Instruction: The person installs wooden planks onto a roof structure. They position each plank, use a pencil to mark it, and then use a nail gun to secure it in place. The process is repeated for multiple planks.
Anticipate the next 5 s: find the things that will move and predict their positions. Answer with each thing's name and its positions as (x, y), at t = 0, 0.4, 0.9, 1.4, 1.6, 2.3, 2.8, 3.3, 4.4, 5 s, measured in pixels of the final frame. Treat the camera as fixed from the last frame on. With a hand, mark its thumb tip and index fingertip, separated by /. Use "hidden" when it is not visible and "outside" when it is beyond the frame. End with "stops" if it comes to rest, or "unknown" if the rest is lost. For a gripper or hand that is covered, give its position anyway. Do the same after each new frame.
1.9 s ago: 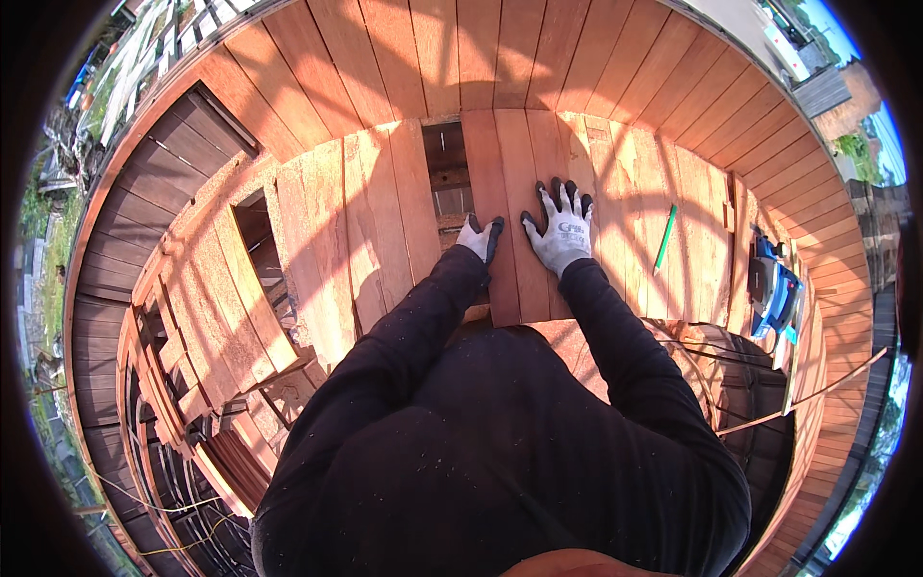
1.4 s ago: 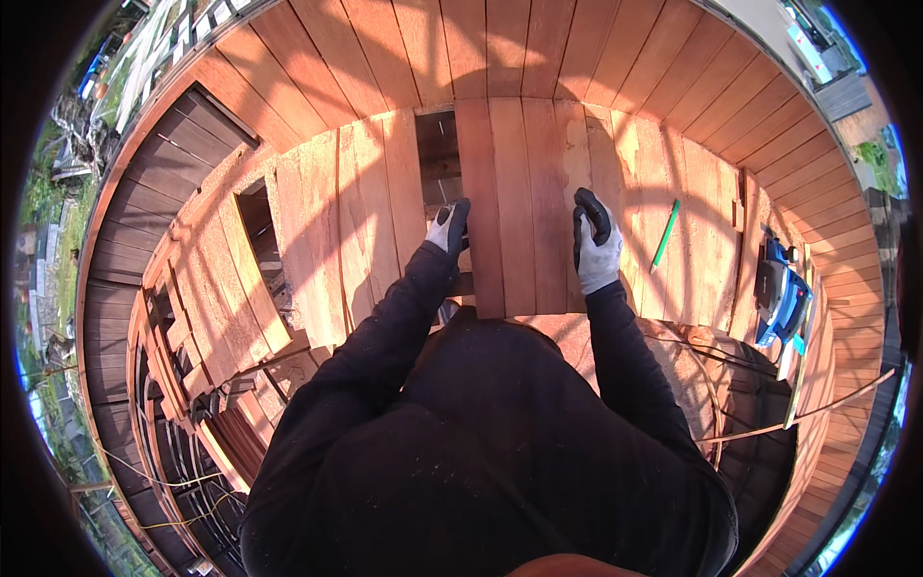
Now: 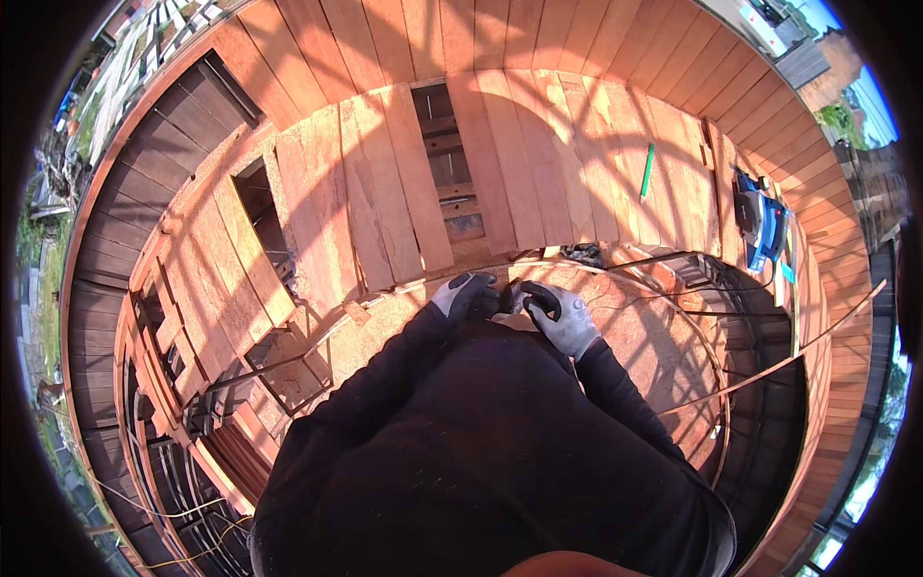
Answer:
dark reddish wooden plank: (483, 162) (483, 162) (483, 162) (484, 159) (478, 158) (527, 149) (582, 146) (700, 158) (650, 79) (717, 80)
blue electric planer: (761, 224) (761, 224) (761, 224) (761, 224) (761, 224) (761, 224) (761, 224) (761, 224) (778, 234) (761, 270)
left hand: (481, 277)/(491, 280) (491, 254)/(498, 255) (505, 254)/(504, 248) (492, 240)/(495, 236) (488, 240)/(490, 236) (358, 174)/(355, 155) (447, 56)/(511, 33) (691, 181)/(677, 171) (672, 102)/(659, 90) (763, 81)/(736, 73)
right hand: (532, 309)/(530, 285) (568, 319)/(566, 308) (639, 351)/(636, 355) (611, 294)/(608, 297) (607, 312)/(607, 313) (683, 177)/(694, 144) (657, 296)/(653, 281) (695, 283)/(690, 257) (799, 233)/(803, 220) (796, 283)/(794, 262)

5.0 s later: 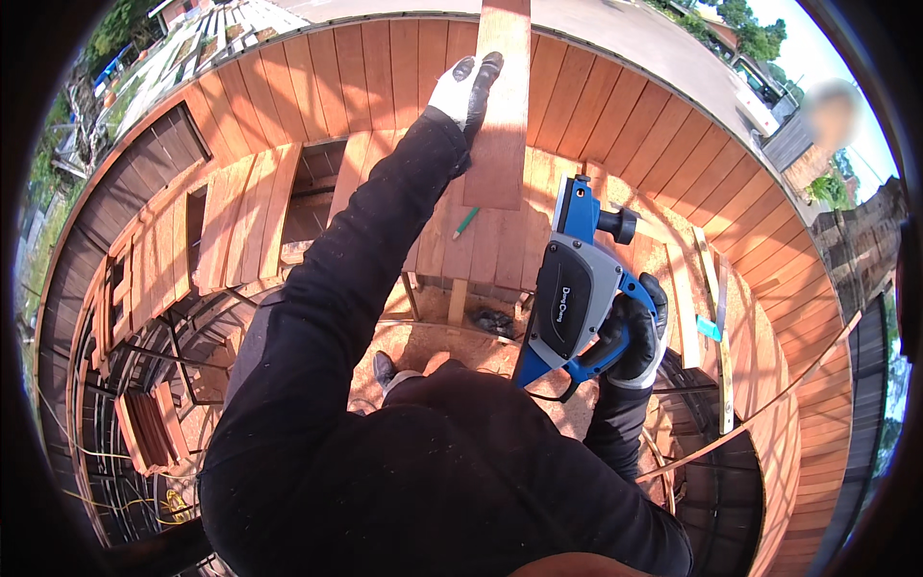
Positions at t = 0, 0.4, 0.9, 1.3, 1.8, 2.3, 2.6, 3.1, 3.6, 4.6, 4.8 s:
dark reddish wooden plank: (502, 89) (522, 108) (548, 128) (567, 152) (577, 186) (517, 77) (537, 89) (560, 127) (565, 163) (574, 237) (470, 192)
blue electric planer: (574, 291) (562, 296) (578, 274) (596, 258) (622, 239) (590, 275) (575, 287) (588, 270) (599, 247) (727, 185) (707, 216)
left hand: (496, 56)/(496, 69) (521, 79)/(507, 96) (544, 118)/(537, 132) (545, 168)/(550, 161) (536, 233)/(537, 225) (518, 46)/(509, 55) (541, 52)/(526, 74) (560, 111)/(547, 122) (544, 185)/(537, 186) (508, 282)/(515, 265) (454, 238)/(461, 238)
right hand: (641, 304)/(645, 279) (626, 301)/(626, 276) (639, 284)/(633, 257) (650, 274)/(645, 247) (676, 259)/(672, 234) (652, 286)/(648, 259) (634, 297)/(627, 268) (639, 284)/(636, 257) (654, 267)/(650, 241) (773, 227)/(769, 200) (762, 224)/(756, 210)

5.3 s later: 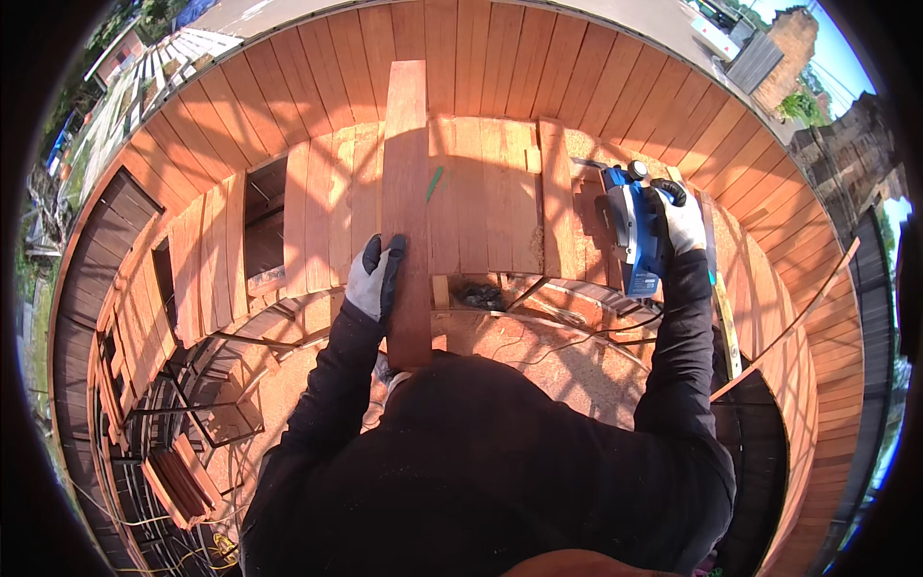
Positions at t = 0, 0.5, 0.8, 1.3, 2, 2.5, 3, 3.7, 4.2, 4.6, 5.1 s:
dark reddish wooden plank: (405, 209) (370, 220) (360, 211) (357, 232) (275, 213) (300, 230) (308, 229) (305, 230) (306, 226) (281, 221) (275, 223)
blue electric planer: (632, 228) (608, 220) (615, 221) (623, 216) stops
left hand: (396, 243)/(396, 245) (366, 254)/(372, 252) (352, 252)/(356, 247) (308, 262)/(308, 244) (273, 211)/(280, 215) (293, 220)/(300, 229) (300, 221)/(307, 229) (302, 216)/(305, 223) (302, 213)/(293, 211) (303, 278)/(295, 243) (240, 261)/(231, 242)
right hand: (651, 192)/(652, 187) (624, 186)/(627, 181) (632, 188)/(638, 175) (436, 217)/(402, 159) (294, 268)/(311, 230) (366, 228)/(381, 199) unknown

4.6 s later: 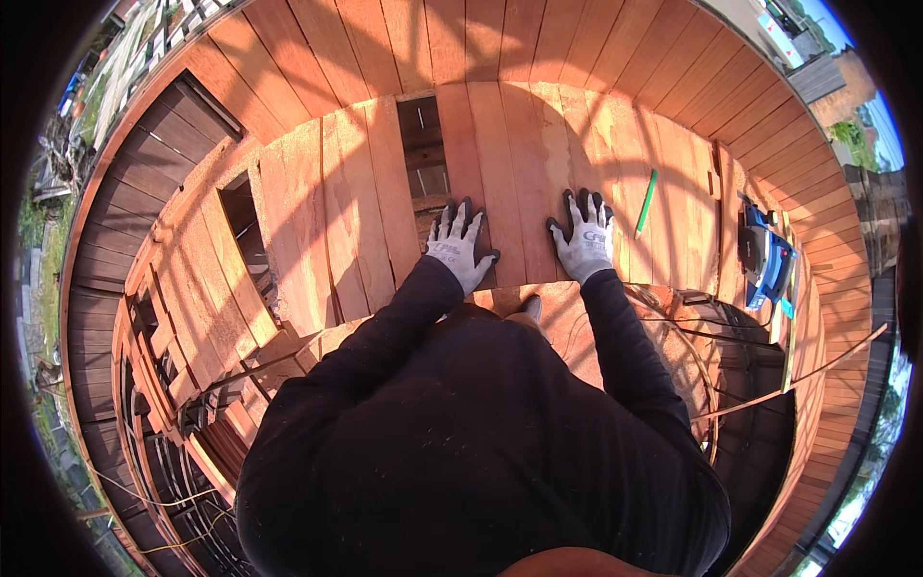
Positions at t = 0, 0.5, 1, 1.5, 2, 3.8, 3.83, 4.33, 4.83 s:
left hand: (490, 256)/(478, 210) (398, 225)/(386, 197) (471, 299)/(455, 225) (469, 295)/(456, 226) (456, 202)/(449, 181) (504, 208)/(492, 169) (505, 207)/(492, 169) (461, 187)/(439, 151) (419, 235)/(396, 213)
right hand: (554, 225)/(570, 193) (594, 255)/(591, 241) (539, 317)/(540, 307) (529, 312)/(531, 301) (546, 314)/(548, 303) (583, 381)/(583, 382) (583, 379)/(582, 381) (590, 362)/(587, 367) (594, 311)/(585, 311)

